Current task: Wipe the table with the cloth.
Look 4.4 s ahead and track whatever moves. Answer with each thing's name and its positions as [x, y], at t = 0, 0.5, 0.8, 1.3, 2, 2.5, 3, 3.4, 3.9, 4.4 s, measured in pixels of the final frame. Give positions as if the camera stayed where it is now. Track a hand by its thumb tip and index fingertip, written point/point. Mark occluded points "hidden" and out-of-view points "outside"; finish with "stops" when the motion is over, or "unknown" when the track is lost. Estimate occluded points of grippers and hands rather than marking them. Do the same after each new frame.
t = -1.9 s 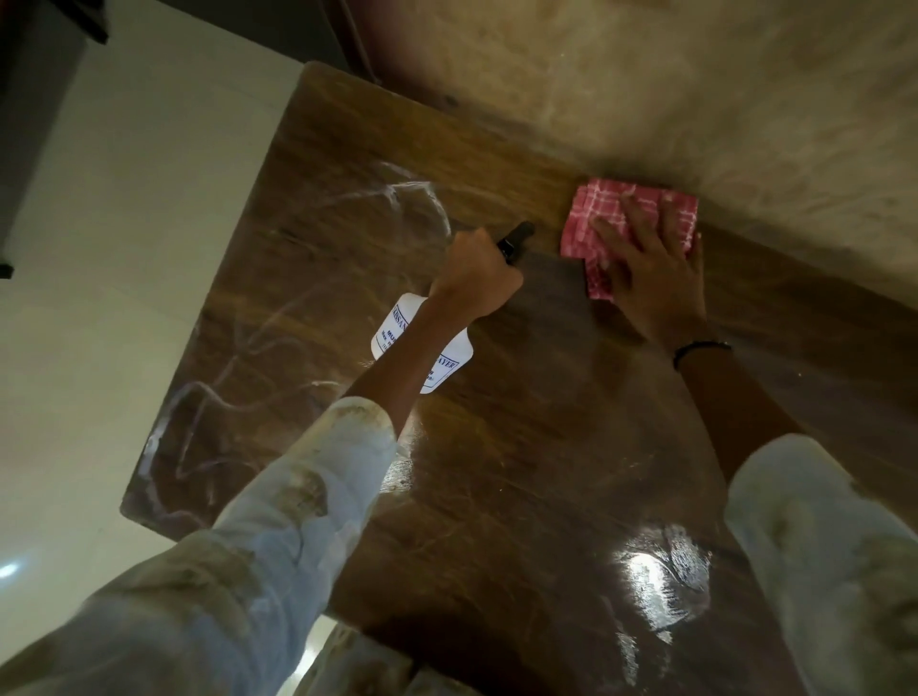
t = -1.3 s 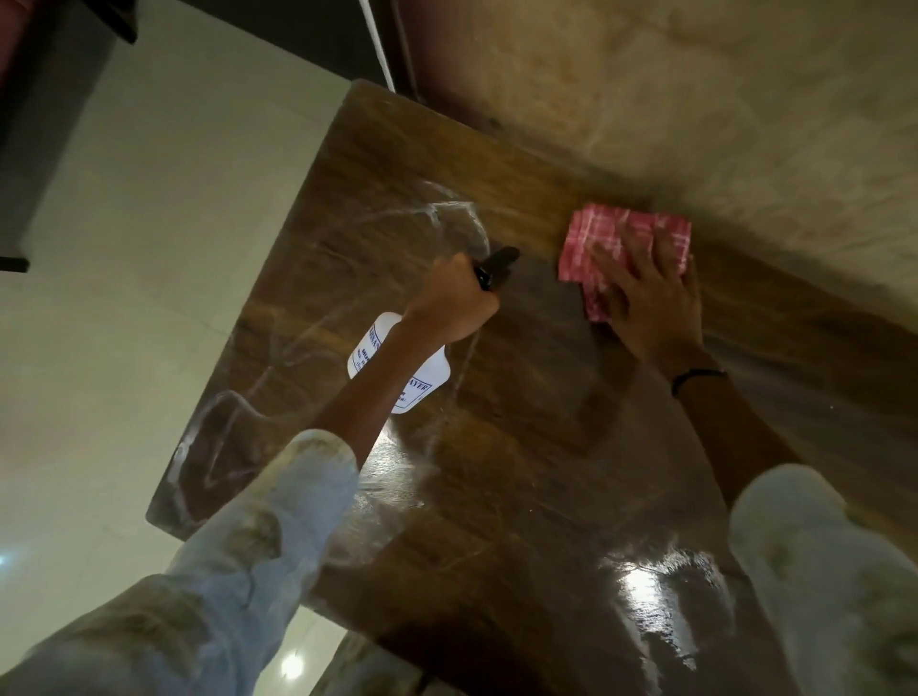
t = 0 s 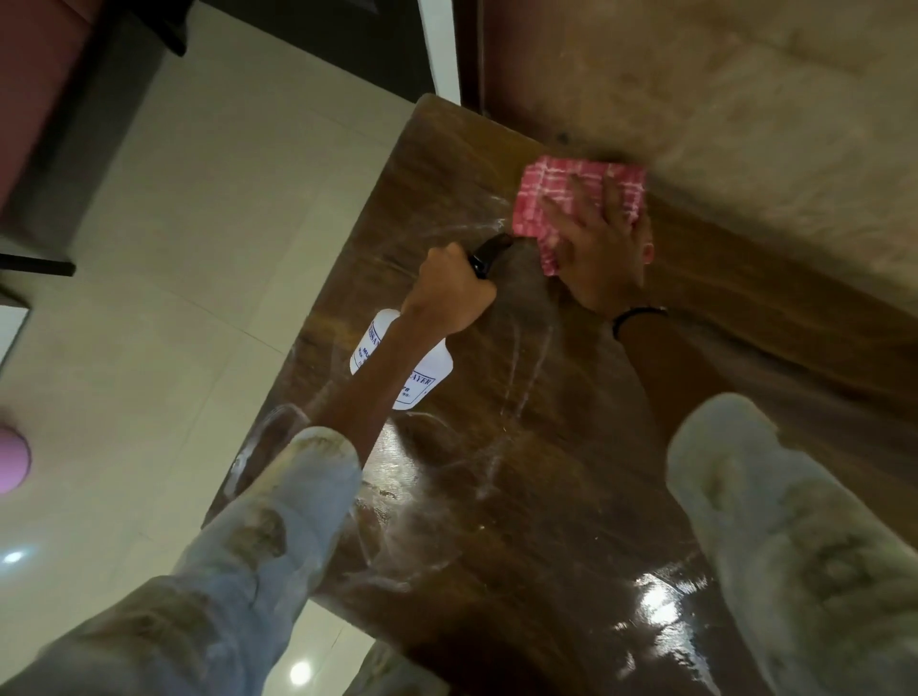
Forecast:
red checked cloth: [578, 209] [581, 204] [512, 246] [549, 203] [449, 202] [400, 229] [550, 271] [528, 287] [563, 362] [521, 402]
white spray bottle with black trigger: [417, 342] [390, 321] [376, 310] [354, 283] [321, 324] [313, 378] [394, 457] [379, 474] [356, 516] [334, 513]
left hand: [487, 281]/[467, 266] [457, 254]/[437, 242] [443, 242]/[425, 237] [413, 211]/[400, 209] [379, 249]/[367, 246] [377, 307]/[369, 306] [477, 415]/[467, 404] [444, 418]/[436, 414] [420, 441]/[409, 435] [389, 435]/[381, 434]
right hand: [556, 241]/[544, 197] [560, 237]/[548, 194] [505, 288]/[483, 255] [535, 238]/[522, 203] [442, 238]/[428, 210] [401, 273]/[369, 242] [539, 302]/[519, 262] [517, 318]/[492, 279] [552, 398]/[532, 357] [521, 445]/[493, 405]

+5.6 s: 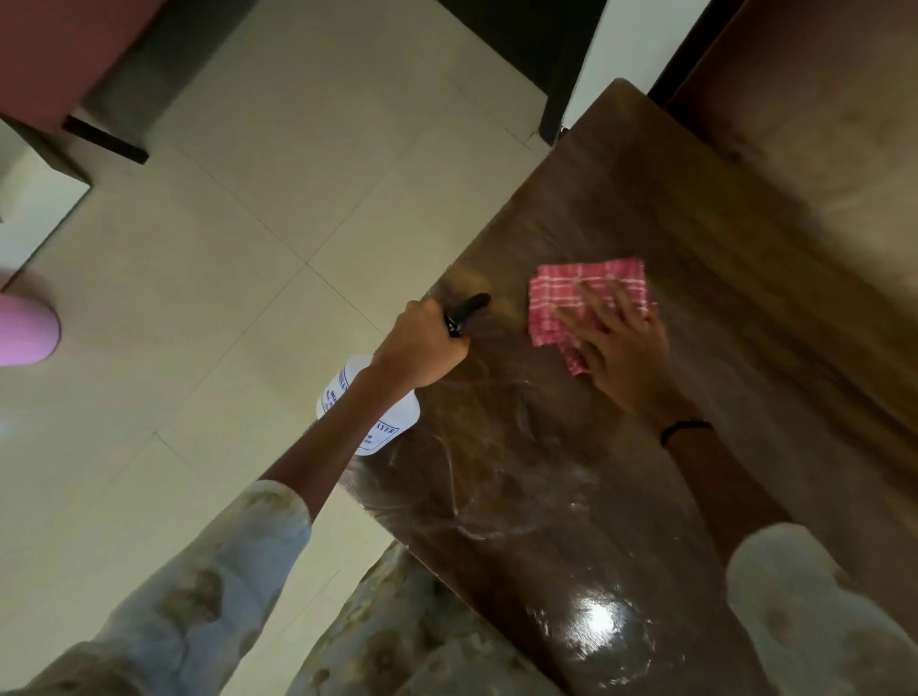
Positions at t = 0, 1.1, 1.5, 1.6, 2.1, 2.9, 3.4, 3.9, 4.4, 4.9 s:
red checked cloth: [590, 309] [598, 349] [595, 359] [571, 353] [580, 432] [545, 361] [421, 357] [436, 332] [478, 403] [396, 397]
white spray bottle with black trigger: [384, 387] [391, 477] [385, 486] [374, 481] [348, 495] [303, 492] [289, 483] [267, 516] [263, 559] [235, 581]
left hand: [460, 333]/[451, 335] [475, 460]/[469, 461] [463, 457]/[456, 452] [448, 445]/[444, 447] [426, 450]/[416, 461] [373, 437]/[370, 447] [360, 423]/[354, 431] [336, 462]/[330, 473] [331, 501]/[334, 500] [288, 506]/[276, 530]
right hand: [577, 346]/[559, 308] [579, 380]/[570, 339] [570, 389]/[562, 348] [543, 385]/[535, 342] [561, 465]/[552, 418] [521, 394]/[514, 352] [401, 400]/[385, 364] [413, 365]/[400, 326] [462, 433]/[447, 392] [385, 436]/[358, 392]

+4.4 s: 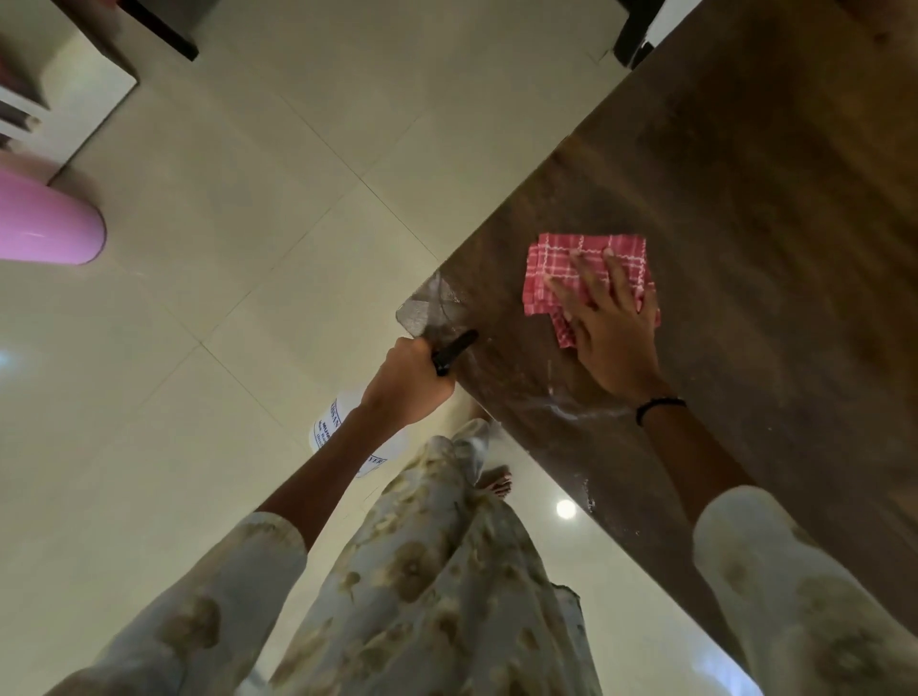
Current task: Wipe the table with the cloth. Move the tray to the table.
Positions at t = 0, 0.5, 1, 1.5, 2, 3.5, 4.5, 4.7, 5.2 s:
red checked cloth: [588, 283] [504, 270] [567, 328] [569, 387] [648, 411] [506, 343] stops
white spray bottle with black trigger: [372, 416] [350, 421] [369, 438] [404, 471] [414, 443] [442, 294] [431, 283] stops
left hand: [438, 366]/[437, 369] [397, 367]/[391, 384] [433, 390]/[429, 402] [478, 436]/[471, 455] [490, 414]/[477, 420] [477, 287]/[454, 222] [769, 613]/[786, 576] outside outside
right hand: [565, 316]/[556, 271] [485, 316]/[466, 264] [548, 367]/[540, 324] [521, 409]/[532, 370] [621, 454]/[628, 406] [503, 378]/[479, 354] outside/[887, 654] outside outside

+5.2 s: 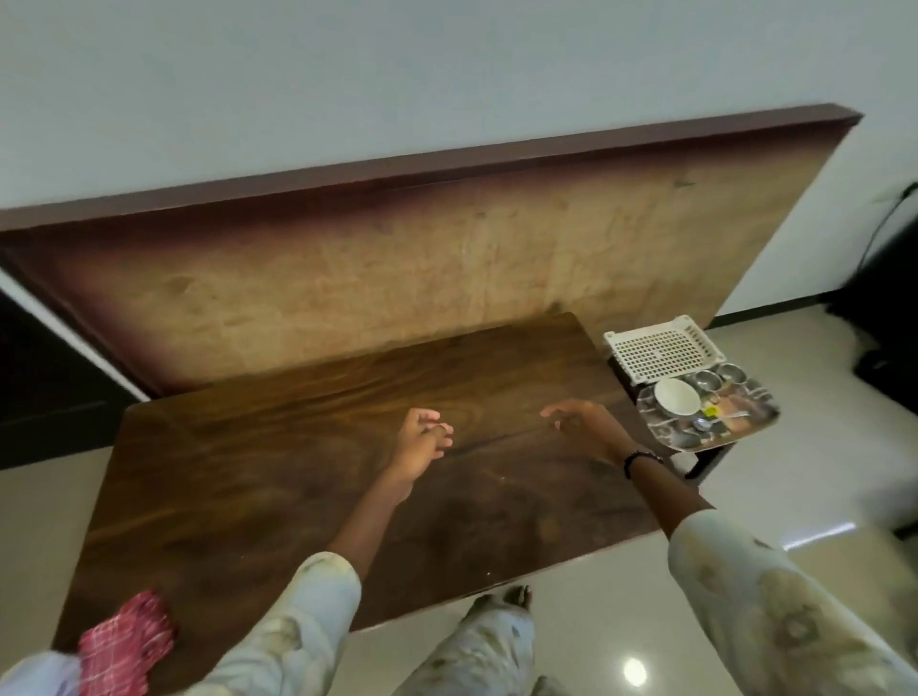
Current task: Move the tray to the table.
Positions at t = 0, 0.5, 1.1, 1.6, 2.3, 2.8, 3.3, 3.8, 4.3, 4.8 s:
patterned tray with bowl, cups and spoon: [707, 406] [707, 406] [707, 406] [692, 426] [727, 426] [674, 405] [517, 416] [384, 465] [373, 475] [374, 470]
left hand: [440, 427]/[438, 420] [583, 363]/[583, 361] [688, 385]/[699, 384] unknown
right hand: [563, 430]/[542, 420] [675, 363]/[656, 358] [765, 370]/[749, 367] [772, 390]/[776, 385] [799, 411]/[796, 409] [755, 389]/[749, 386] [586, 403]/[586, 404] [449, 450]/[452, 447] [438, 462]/[445, 457] [440, 452]/[448, 450]

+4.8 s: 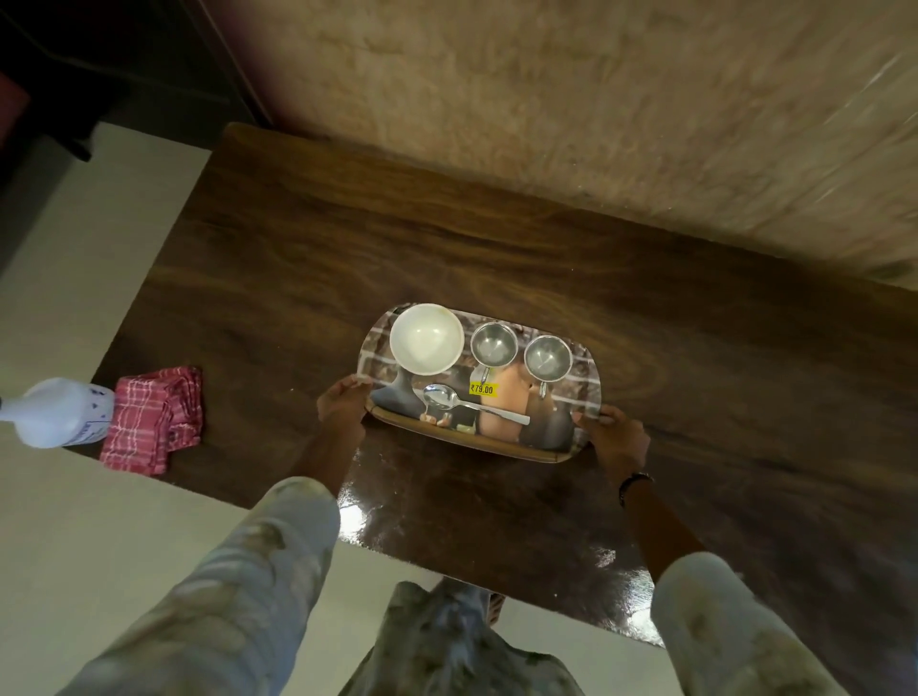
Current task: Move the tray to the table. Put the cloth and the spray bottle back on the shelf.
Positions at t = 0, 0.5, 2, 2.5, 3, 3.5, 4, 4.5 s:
red checked cloth: [152, 418] [152, 418] [174, 423] [440, 517] outside outside outside outside
white spray bottle with black trigger: [55, 412] [55, 412] [106, 399] [337, 458] [774, 575] outside outside outside
left hand: [374, 383]/[368, 378] [224, 463]/[205, 444] [68, 396]/[38, 356] [337, 496]/[314, 398] outside/[912, 522] outside outside outside
right hand: [578, 412]/[588, 412] [438, 401]/[434, 402] [162, 419]/[191, 400] [451, 528]/[462, 491] outside outside outside outside

